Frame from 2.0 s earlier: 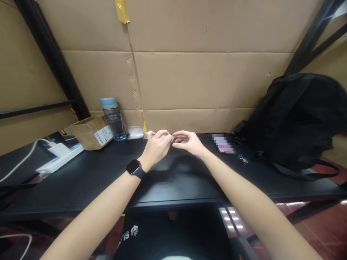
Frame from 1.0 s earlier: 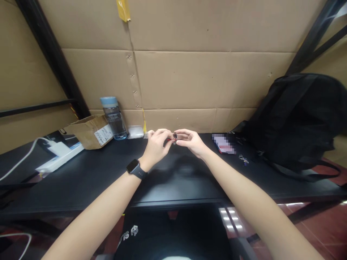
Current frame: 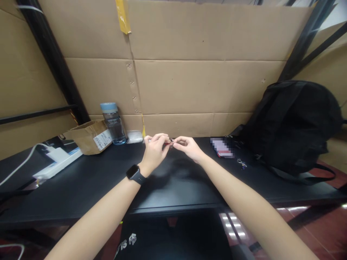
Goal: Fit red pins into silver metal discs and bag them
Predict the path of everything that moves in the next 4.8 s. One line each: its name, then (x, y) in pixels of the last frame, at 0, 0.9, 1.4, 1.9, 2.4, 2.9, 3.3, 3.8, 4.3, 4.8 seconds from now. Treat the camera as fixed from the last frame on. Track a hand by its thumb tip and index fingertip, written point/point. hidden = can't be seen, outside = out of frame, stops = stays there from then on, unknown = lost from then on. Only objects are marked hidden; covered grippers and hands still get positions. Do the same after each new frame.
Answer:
silver metal disc: (172, 142) (169, 148) (173, 150) (176, 162) stops
red pin: (173, 144) (173, 147) (175, 148) (177, 158) (176, 162) stops
left hand: (169, 143)/(169, 143) (174, 153)/(172, 141) (175, 153)/(174, 142) (155, 142)/(157, 140) (155, 152)/(156, 148) (156, 150)/(157, 149) (156, 151)/(157, 149) (158, 152)/(161, 147) (158, 153)/(161, 149) (161, 152)/(165, 151)
right hand: (173, 145)/(174, 145) (175, 146)/(174, 148) (176, 146)/(175, 148) (178, 156)/(178, 158) (189, 148)/(187, 143) (191, 150)/(190, 144) stops

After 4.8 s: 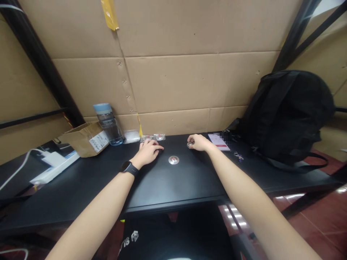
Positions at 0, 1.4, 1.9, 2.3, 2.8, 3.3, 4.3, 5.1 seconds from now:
silver metal disc: (190, 144) (190, 145) (187, 140) (173, 142) (167, 140) (167, 141) (166, 139) (167, 138)
red pin: (162, 149) (164, 154) (164, 153) (167, 146) (164, 142) stops
left hand: (159, 150)/(163, 149) (162, 154)/(165, 150) (161, 153)/(167, 147) (163, 147)/(167, 140) (164, 144)/(166, 136) (163, 145)/(165, 134) (163, 141)/(163, 133) (164, 141)/(165, 133)
right hand: (190, 147)/(188, 143) (191, 147)/(189, 141) (186, 144)/(186, 139) (173, 148)/(174, 140) (168, 147)/(169, 138) (167, 148)/(168, 140) (169, 146)/(169, 137) (169, 142)/(170, 136)

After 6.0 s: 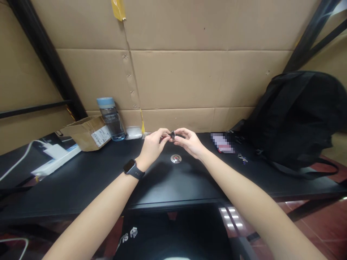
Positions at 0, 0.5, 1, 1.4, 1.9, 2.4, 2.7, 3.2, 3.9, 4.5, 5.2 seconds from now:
silver metal disc: (172, 135) (173, 136) (172, 137) (172, 137) (172, 137) (169, 137) (169, 137) (169, 137) (170, 145) (171, 151) (168, 150)
red pin: (170, 136) (170, 137) (170, 138) (170, 138) (169, 137) (165, 137) (166, 137) (166, 137) hidden hidden (165, 147)
left hand: (169, 138)/(170, 134) (168, 137)/(169, 136) (170, 138)/(170, 135) (170, 138)/(169, 137) (170, 137)/(170, 136) (167, 137)/(166, 132) (168, 138)/(165, 131) (168, 138)/(164, 132) (174, 147)/(173, 136) (172, 150)/(173, 139) (167, 149)/(169, 139)
right hand: (176, 138)/(176, 133) (176, 139)/(176, 134) (175, 142)/(176, 134) (175, 142)/(176, 135) (174, 142)/(176, 136) (171, 144)/(173, 137) (170, 143)/(174, 135) (172, 140)/(172, 140) (175, 147)/(174, 148) (173, 147)/(172, 149) (176, 158)/(175, 158)

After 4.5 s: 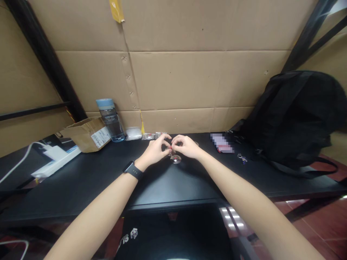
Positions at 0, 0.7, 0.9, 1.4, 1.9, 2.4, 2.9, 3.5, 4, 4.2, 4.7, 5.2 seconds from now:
silver metal disc: (176, 160) (176, 159) (176, 158) (173, 147) (171, 145) (171, 145) (171, 147) (171, 147) (171, 147) (171, 147) (182, 134) (183, 141)
red pin: (176, 159) (178, 154) (178, 153) (176, 145) (175, 145) (174, 145) (175, 147) (175, 147) (175, 147) (175, 146) (186, 134) (187, 141)
silver metal disc: (171, 152) (167, 151) (167, 148) (170, 146) (170, 144) (169, 145) (170, 148) (170, 148) (170, 148) (170, 148) (180, 135) (181, 141)
red pin: hidden (164, 148) (164, 145) (167, 145) (168, 145) (166, 146) (166, 150) (167, 150) (167, 149) (166, 149) (176, 135) (178, 141)
small clear plastic bag: (134, 132) (134, 132) (134, 132) (134, 132) (134, 132) (134, 132) (134, 132) (134, 132) (134, 132) (134, 132) (169, 136) (177, 152)
left hand: (171, 150)/(172, 140) (166, 149)/(169, 140) (166, 148)/(167, 139) (169, 145)/(168, 138) (170, 145)/(167, 137) (165, 142)/(163, 136) (138, 146)/(134, 140) (133, 145)/(136, 138) (132, 146)/(137, 137) (132, 142)/(137, 136) (166, 142)/(169, 139) (177, 162)/(175, 162)
right hand: (172, 147)/(172, 149) (175, 158)/(175, 159) (178, 157)/(177, 157) (171, 144)/(173, 146) (171, 144)/(168, 140) (172, 152)/(168, 141) (173, 154)/(168, 144) (173, 154)/(168, 144) (173, 154)/(168, 144) (173, 154)/(168, 144) (182, 141)/(178, 131) (183, 148)/(176, 140)

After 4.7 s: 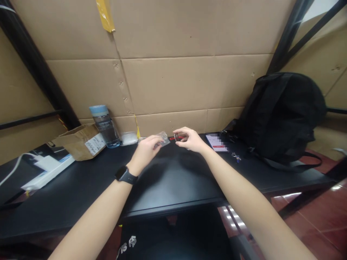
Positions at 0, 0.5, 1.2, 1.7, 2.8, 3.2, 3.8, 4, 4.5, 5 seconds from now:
silver metal disc: (176, 137) (177, 144) (181, 151) (180, 154) hidden hidden hidden hidden hidden hidden
red pin: (181, 136) (182, 143) (185, 151) hidden hidden hidden hidden hidden hidden hidden
silver metal disc: (175, 137) (176, 144) (179, 151) hidden hidden hidden hidden hidden hidden hidden
small clear plastic bag: (162, 139) (171, 155) (170, 155) (170, 154) (170, 157) (171, 157) (173, 154) (174, 154) (169, 149) (169, 153)
left hand: (161, 145)/(164, 142) (173, 164)/(172, 165) (171, 169)/(172, 162) (169, 171)/(174, 162) (167, 173)/(175, 165) (167, 173)/(174, 165) (165, 158)/(167, 154) (167, 156)/(168, 157) (162, 152)/(162, 154) (165, 152)/(166, 152)
right hand: (177, 143)/(173, 134) (179, 151)/(171, 143) (184, 158)/(175, 154) (182, 163)/(178, 159) (173, 154)/(172, 150) (173, 151)/(173, 148) (180, 154)/(177, 152) (178, 153)/(178, 153) (176, 151)/(178, 153) (171, 156)/(169, 152)

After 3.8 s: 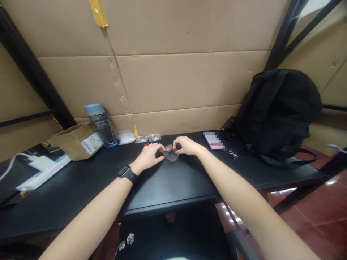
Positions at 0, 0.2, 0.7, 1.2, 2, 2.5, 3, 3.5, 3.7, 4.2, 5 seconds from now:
small clear plastic bag: (170, 152) (171, 152) (166, 147) (167, 151) (166, 149) (166, 148) (165, 146) (164, 145) (165, 147) (167, 153) (165, 137)
left hand: (163, 156)/(165, 152) (165, 154)/(165, 155) (160, 150)/(159, 153) (162, 150)/(164, 150) (160, 149)/(162, 143) (161, 151)/(160, 143) (161, 149)/(159, 141) (160, 148)/(158, 141) (161, 149)/(159, 142) (161, 154)/(162, 147) (143, 143)/(144, 139)
right hand: (177, 152)/(175, 150) (176, 151)/(175, 151) (174, 149)/(176, 151) (169, 154)/(167, 150) (171, 150)/(168, 143) (172, 150)/(169, 142) (168, 145)/(168, 139) (170, 149)/(166, 140) (170, 149)/(167, 141) (172, 152)/(170, 146) (170, 144)/(168, 143)

